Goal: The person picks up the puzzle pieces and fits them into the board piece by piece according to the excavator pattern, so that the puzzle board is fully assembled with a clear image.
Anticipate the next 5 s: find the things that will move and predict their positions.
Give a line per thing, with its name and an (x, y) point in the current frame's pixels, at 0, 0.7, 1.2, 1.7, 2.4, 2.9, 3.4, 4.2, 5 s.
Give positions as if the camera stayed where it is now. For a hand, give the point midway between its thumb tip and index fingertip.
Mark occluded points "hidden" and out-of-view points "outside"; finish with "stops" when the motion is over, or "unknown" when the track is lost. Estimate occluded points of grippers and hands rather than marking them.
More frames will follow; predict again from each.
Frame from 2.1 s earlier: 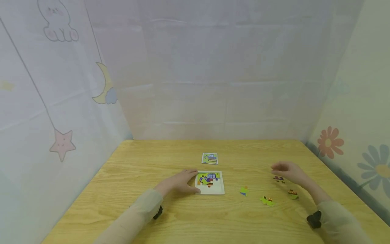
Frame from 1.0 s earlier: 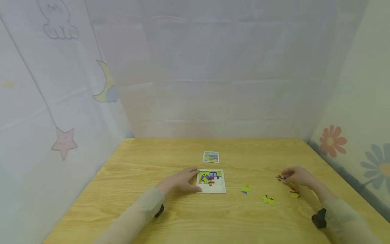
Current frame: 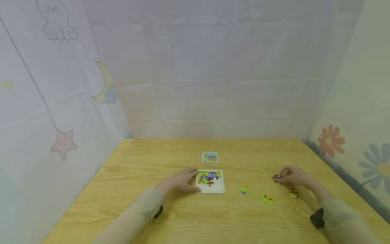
purple and red puzzle piece: (277, 178) (273, 172) (262, 167) (251, 166) (239, 166) (230, 169) (223, 172) (218, 178) (217, 180)
right hand: (274, 179) (269, 171) (258, 167) (249, 166) (237, 165) (228, 168) (222, 170) (215, 175) (214, 177)

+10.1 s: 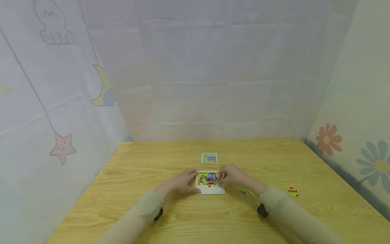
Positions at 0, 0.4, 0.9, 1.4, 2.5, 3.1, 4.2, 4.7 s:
right hand: (213, 183) (213, 183) (213, 184) (215, 180) (226, 177) (235, 183) (240, 188) (240, 189)

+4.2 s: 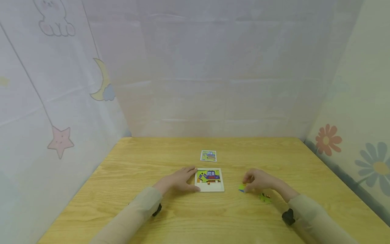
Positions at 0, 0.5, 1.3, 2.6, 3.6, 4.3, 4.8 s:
green puzzle piece with blue patch: (243, 188) (242, 188) (243, 186) (240, 182) (228, 181) (217, 181) (208, 181)
right hand: (238, 187) (239, 187) (236, 185) (235, 177) (223, 174) (213, 176) (206, 177)

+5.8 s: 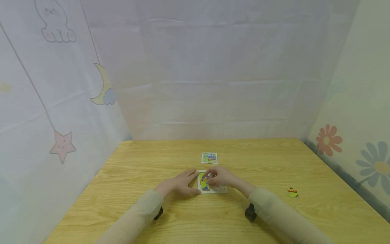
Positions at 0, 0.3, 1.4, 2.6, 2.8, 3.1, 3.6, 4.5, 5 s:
right hand: (200, 181) (200, 182) (198, 186) (200, 189) (200, 190) (200, 189) (201, 188) (223, 174) (234, 177)

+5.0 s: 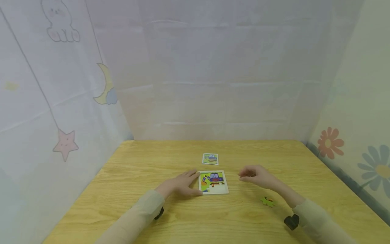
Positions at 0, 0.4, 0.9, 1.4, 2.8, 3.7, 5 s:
green puzzle piece with red and black marks: (268, 201) (268, 201) (268, 201) (268, 201) (264, 197) (259, 188) (232, 180)
right hand: (235, 178) (244, 182) (253, 188) (258, 196) (263, 200) (256, 186) (230, 178)

